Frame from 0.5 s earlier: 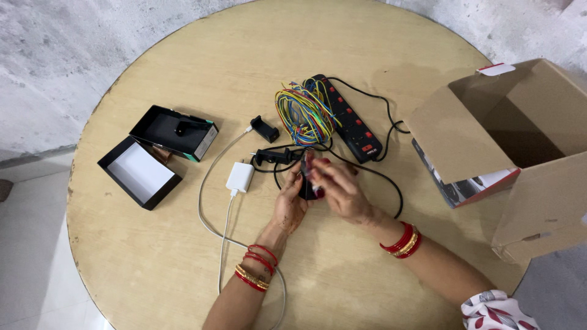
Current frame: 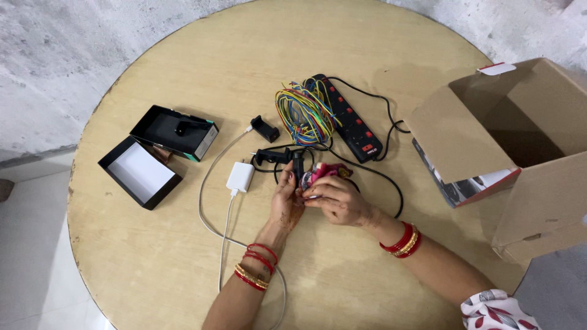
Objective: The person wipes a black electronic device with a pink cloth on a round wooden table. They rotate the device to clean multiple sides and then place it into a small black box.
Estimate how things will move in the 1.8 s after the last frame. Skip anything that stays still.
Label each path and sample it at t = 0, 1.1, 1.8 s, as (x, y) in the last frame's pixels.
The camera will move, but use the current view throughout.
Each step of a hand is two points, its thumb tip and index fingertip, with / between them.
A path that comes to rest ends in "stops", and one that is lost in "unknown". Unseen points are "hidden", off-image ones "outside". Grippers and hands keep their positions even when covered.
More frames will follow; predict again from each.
pink cloth: (325, 173) (322, 168) (328, 162)
right hand: (319, 203)/(307, 203) (316, 188)/(309, 176) (321, 190)/(309, 185)

